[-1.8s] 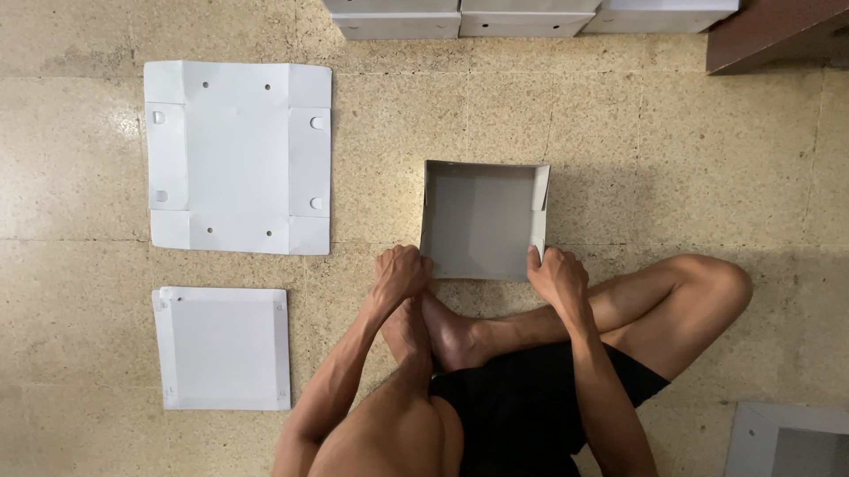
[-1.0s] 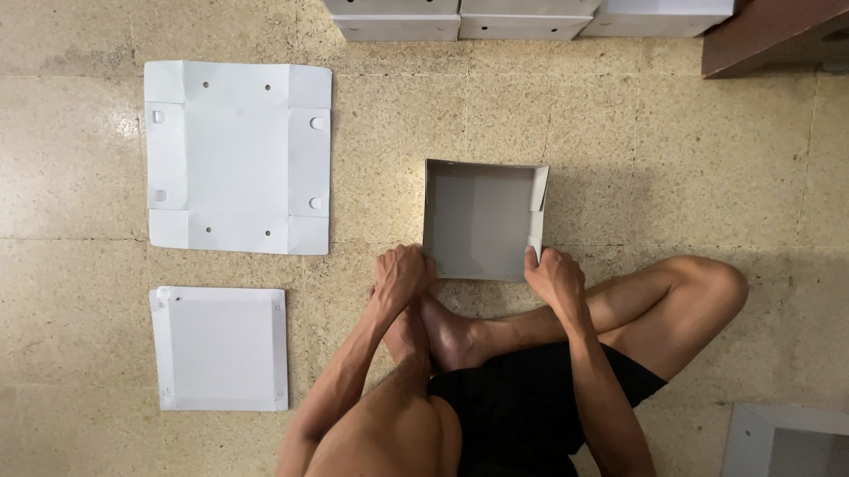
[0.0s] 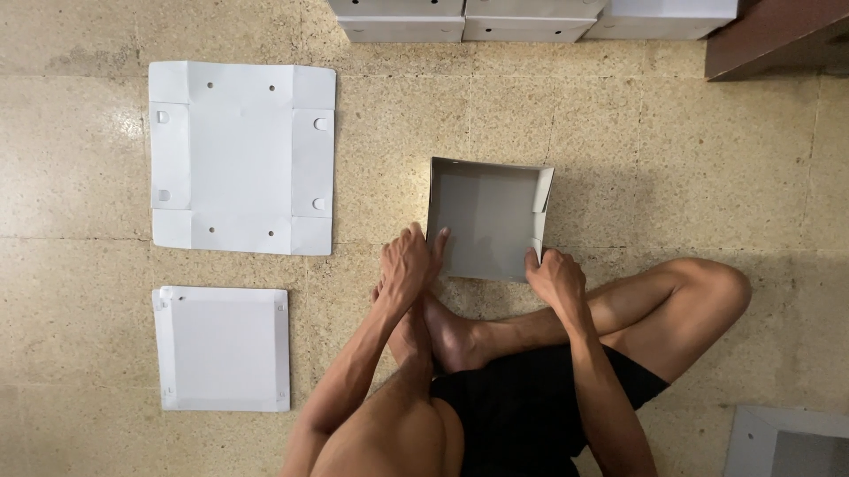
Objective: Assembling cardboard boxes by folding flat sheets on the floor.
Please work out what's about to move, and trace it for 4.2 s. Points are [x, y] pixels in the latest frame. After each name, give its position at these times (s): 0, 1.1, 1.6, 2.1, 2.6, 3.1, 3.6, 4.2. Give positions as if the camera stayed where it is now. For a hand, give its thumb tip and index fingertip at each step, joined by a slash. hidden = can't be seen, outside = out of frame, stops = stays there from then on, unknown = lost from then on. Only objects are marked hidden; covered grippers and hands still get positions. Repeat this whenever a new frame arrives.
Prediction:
left hand: [445, 233]/[419, 245] [430, 175]/[432, 183] [429, 175]/[432, 186] [435, 173]/[432, 187] [426, 178]/[429, 190] stops

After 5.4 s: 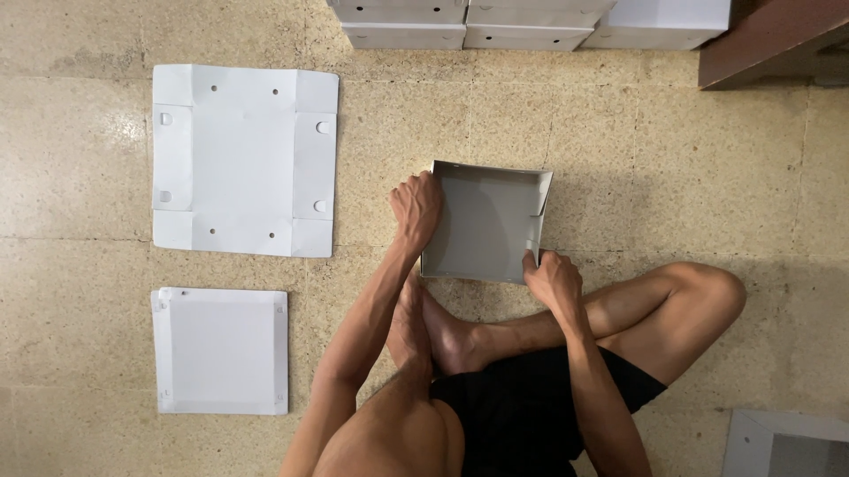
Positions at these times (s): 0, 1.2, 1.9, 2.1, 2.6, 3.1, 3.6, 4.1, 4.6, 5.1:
open white cardboard box with grey interior: [486, 223] [493, 217] [473, 210] [457, 210] stops
left hand: [429, 180]/[430, 195] [440, 210]/[432, 197] [484, 278]/[494, 259] [494, 271]/[500, 257] [503, 266]/[506, 261] [509, 273]/[509, 266] [501, 269]/[503, 259] [499, 270]/[501, 252] stops
right hand: [530, 258]/[536, 276] [527, 257]/[538, 279] [517, 233]/[525, 246] [506, 228]/[515, 235] [515, 225]/[513, 231] [520, 239]/[516, 247] [518, 256]/[521, 268] stops

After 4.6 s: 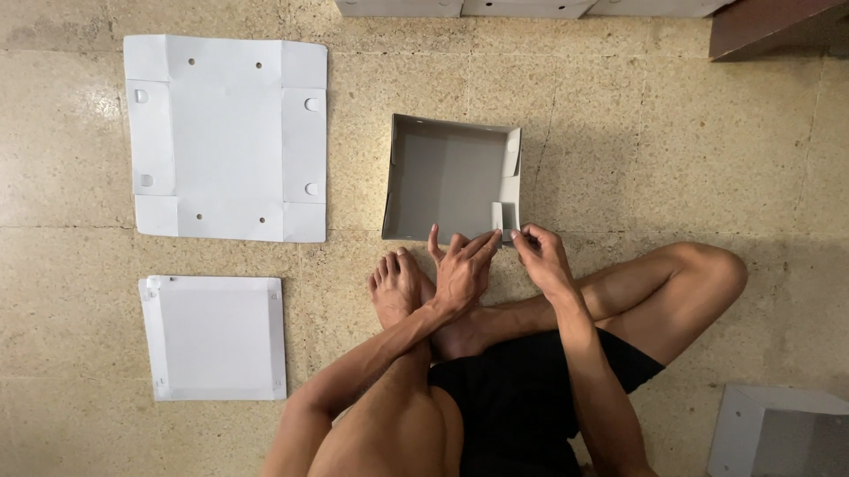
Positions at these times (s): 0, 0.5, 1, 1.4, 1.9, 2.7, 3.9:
open white cardboard box with grey interior: [452, 180] [454, 181] [453, 185] [463, 188] [463, 190] [474, 193] [476, 198]
left hand: [491, 248]/[498, 232] [489, 251]/[499, 232] [490, 253]/[504, 236] [499, 258]/[511, 239] [499, 262]/[513, 240] [436, 220]/[424, 210] [412, 243]/[407, 254]
right hand: [512, 233]/[512, 248] [514, 236]/[515, 250] [516, 233]/[513, 248] [525, 237]/[526, 248] [523, 239]/[522, 253] [527, 235]/[535, 256] [527, 241]/[542, 252]

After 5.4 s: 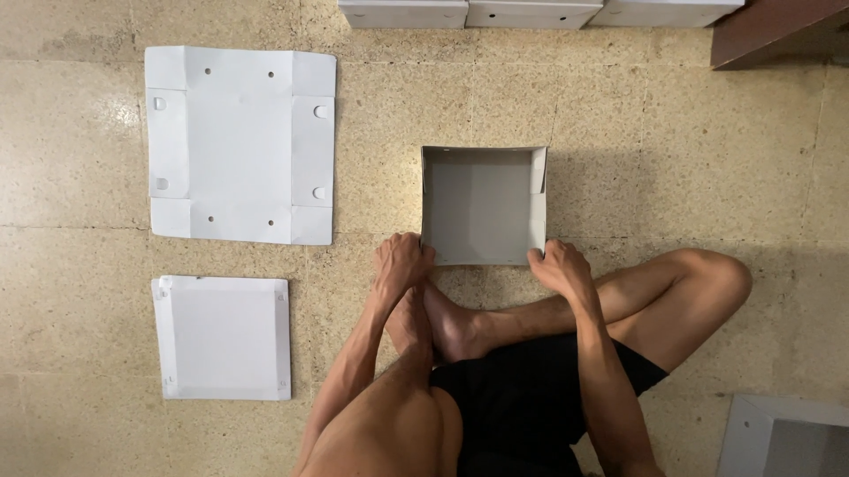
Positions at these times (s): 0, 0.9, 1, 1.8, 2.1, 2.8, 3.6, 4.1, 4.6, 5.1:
left hand: [427, 250]/[418, 259] [418, 246]/[414, 259] [418, 245]/[415, 259] [421, 234]/[422, 245] [421, 235]/[423, 246] [431, 156]/[422, 161] [419, 167]/[422, 172] [417, 167]/[420, 173] [417, 167]/[419, 175] [420, 173]/[418, 181]
right hand: [536, 254]/[548, 265] [533, 248]/[546, 262] [534, 247]/[547, 262] [536, 224]/[537, 247] [535, 219]/[536, 245] [531, 161]/[540, 151] [535, 154]/[530, 168] stops

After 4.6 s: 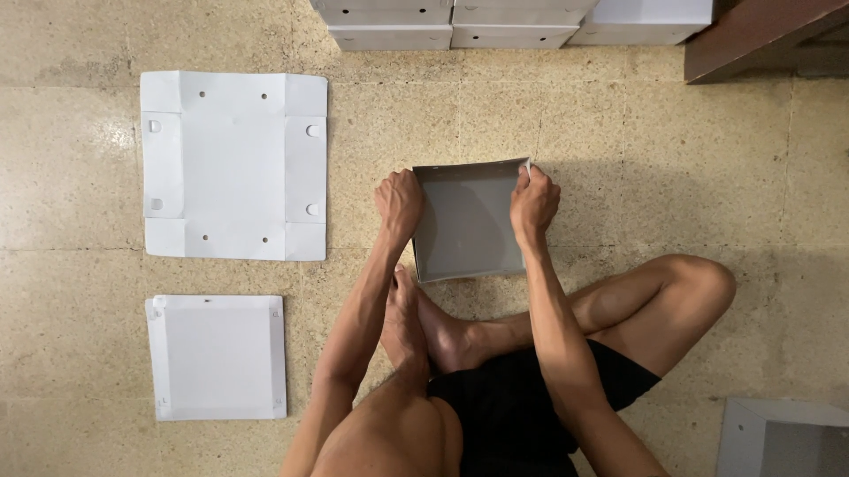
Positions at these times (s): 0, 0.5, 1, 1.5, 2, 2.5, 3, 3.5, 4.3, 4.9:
left hand: [408, 185]/[410, 193] [410, 191]/[409, 198] [410, 191]/[409, 198] [407, 201]/[409, 205] [408, 209]/[407, 202] [417, 200]/[400, 173] [419, 179]/[426, 162] [421, 181]/[423, 165] [417, 177]/[424, 158] [430, 274]/[414, 276]
right hand: [521, 170]/[516, 181] [519, 171]/[513, 185] [520, 174]/[514, 185] [519, 174]/[513, 186] [519, 175]/[516, 186] [519, 180]/[518, 173] [521, 164]/[507, 145] [520, 172]/[507, 152] [520, 173]/[508, 149] [528, 256]/[544, 258]

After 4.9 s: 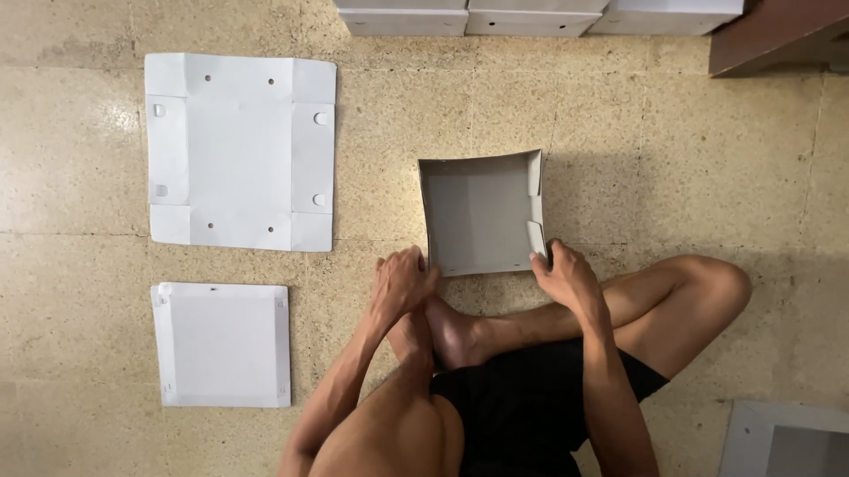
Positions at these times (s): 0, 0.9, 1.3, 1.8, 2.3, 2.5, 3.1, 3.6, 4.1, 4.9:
open white cardboard box with grey interior: [483, 215] [484, 223] [484, 209] [480, 182] [481, 179] [480, 188] stops
left hand: [435, 273]/[418, 275] [428, 267]/[419, 283] [432, 241]/[420, 247] [424, 208]/[416, 214] [404, 204]/[414, 210] [400, 205]/[414, 212] [280, 324]/[271, 313] [259, 411]/[221, 413] [258, 391]/[225, 410] [252, 392]/[221, 408]
right hand: [533, 257]/[549, 259] [540, 258]/[552, 268] [543, 230]/[545, 248] [535, 207]/[530, 222] [556, 201]/[546, 201] [562, 201]/[547, 205] [582, 207]/[553, 212] [497, 212]/[501, 194] [286, 308]/[277, 291] [287, 301]/[283, 273]

